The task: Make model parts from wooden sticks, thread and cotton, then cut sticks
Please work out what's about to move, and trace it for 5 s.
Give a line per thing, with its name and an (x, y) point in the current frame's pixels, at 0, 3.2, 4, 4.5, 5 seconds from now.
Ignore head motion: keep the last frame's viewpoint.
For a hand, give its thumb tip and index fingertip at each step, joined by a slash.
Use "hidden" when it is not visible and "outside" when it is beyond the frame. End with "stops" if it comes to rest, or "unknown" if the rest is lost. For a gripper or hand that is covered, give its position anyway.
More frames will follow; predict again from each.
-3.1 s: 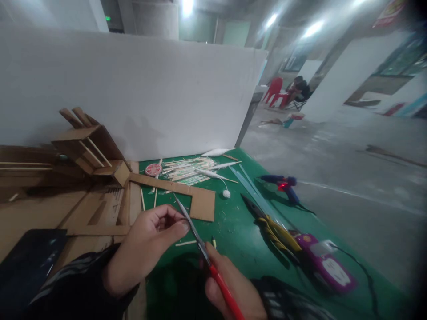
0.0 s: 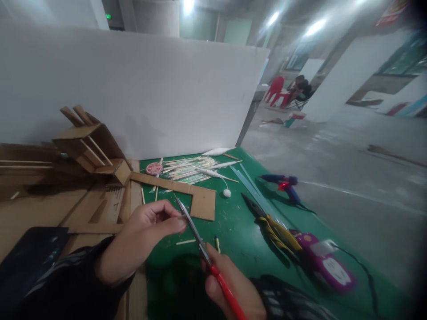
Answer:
left hand: (187, 219)/(181, 225) (188, 214)/(188, 222) (184, 213)/(179, 217) (187, 211)/(181, 215) (188, 211)/(182, 219)
right hand: (207, 281)/(193, 267) (208, 276)/(196, 267) (206, 270)/(192, 263) unknown

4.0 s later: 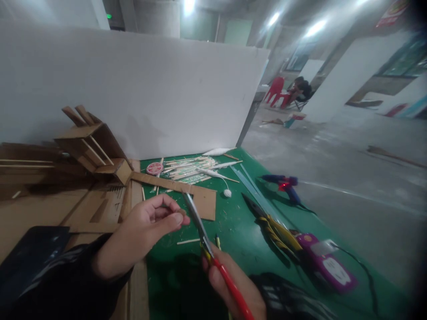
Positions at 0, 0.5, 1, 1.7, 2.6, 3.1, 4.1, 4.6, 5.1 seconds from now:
scissors with red and yellow handles: (209, 249) hidden hidden (244, 225) (248, 227) (237, 224) (235, 224) stops
small round cardboard piece: (183, 213) (185, 212) (191, 213) hidden hidden (181, 264) stops
left hand: (186, 213)/(181, 217) (188, 211)/(183, 214) (189, 210)/(184, 218) (173, 243)/(172, 252) (184, 265)/(192, 263) (157, 223)/(164, 224) (118, 212)/(113, 212) (55, 152)/(49, 152) unknown

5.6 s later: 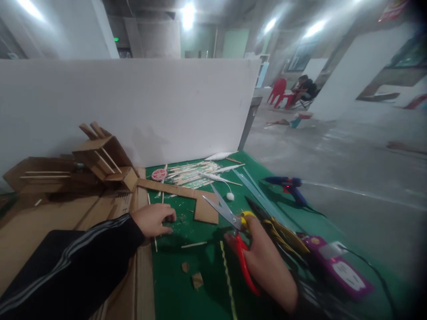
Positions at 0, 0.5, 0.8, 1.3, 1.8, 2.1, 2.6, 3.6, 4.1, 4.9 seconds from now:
left hand: (169, 229)/(172, 222) (166, 228)/(172, 227) (163, 228)/(172, 229) (167, 227)/(169, 230) (166, 225)/(167, 230) (167, 226)/(168, 227) (168, 226)/(168, 231) (181, 217)/(183, 217) (182, 215)/(182, 218) (186, 215)/(184, 210)

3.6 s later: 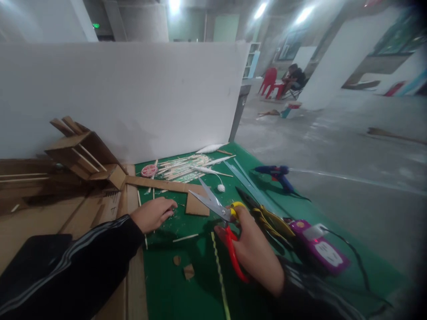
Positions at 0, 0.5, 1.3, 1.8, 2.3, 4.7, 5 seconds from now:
left hand: (172, 211)/(174, 211) (173, 209)/(173, 212) (177, 209)/(176, 204) (184, 207)/(183, 203) (173, 203)/(171, 200) (41, 154)/(30, 157) (151, 246)/(155, 238)

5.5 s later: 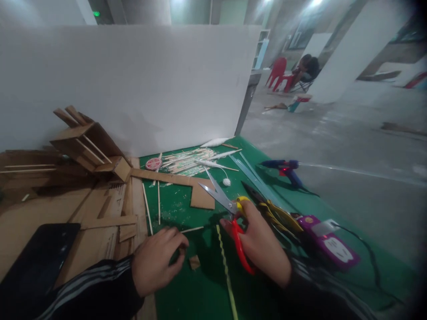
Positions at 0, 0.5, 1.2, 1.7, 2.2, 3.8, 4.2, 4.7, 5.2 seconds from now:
scissors with red and yellow handles: (233, 208) (223, 230) (233, 227) (210, 243) (207, 247) hidden (208, 249) stops
small round cardboard piece: (182, 250) (183, 228) (207, 238) (183, 215) (185, 214) (188, 213) (187, 214) (185, 215) (183, 217)
left hand: (179, 253)/(187, 249) (180, 231)/(191, 218) (211, 244)/(211, 233) (184, 212)/(177, 211) (185, 214)/(175, 217) (189, 215)/(183, 218) (189, 215)/(182, 218) (187, 216)/(181, 220) (184, 216)/(175, 221)
right hand: (225, 217)/(232, 212) (209, 242)/(210, 243) (208, 236)/(214, 244) (200, 262)/(193, 246) (199, 266)/(199, 259) unknown

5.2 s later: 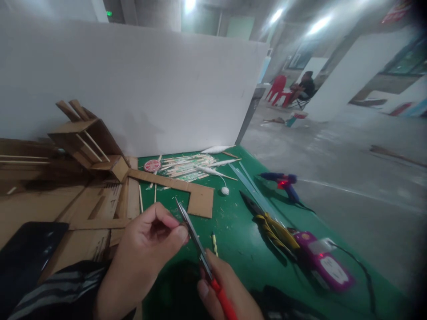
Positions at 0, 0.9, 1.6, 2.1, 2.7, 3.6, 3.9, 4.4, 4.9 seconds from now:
scissors with red and yellow handles: (204, 261) (201, 265) (199, 272) (216, 249) (231, 237) (228, 233) (229, 234) (244, 235) (213, 231)
small round cardboard piece: (183, 227) hidden hidden hidden hidden (173, 245) (173, 245) hidden hidden
small square cardboard piece: hidden hidden hidden (186, 275) (186, 275) (186, 275) (186, 275) (192, 240) (199, 200)
left hand: (184, 226)/(174, 230) (182, 228)/(167, 230) (173, 243)/(164, 236) (160, 244)/(162, 252) (183, 242)/(184, 245) (52, 146)/(65, 156) (79, 175)/(70, 180) (188, 283)/(197, 271) (200, 200)/(194, 191)
right hand: (197, 280)/(202, 283) (191, 284)/(200, 286) (196, 286)/(202, 283) (210, 257)/(216, 259) (220, 234)/(230, 246) (217, 232)/(224, 241) (219, 235)/(227, 243) (231, 233)/(229, 236) (202, 250)/(193, 231)

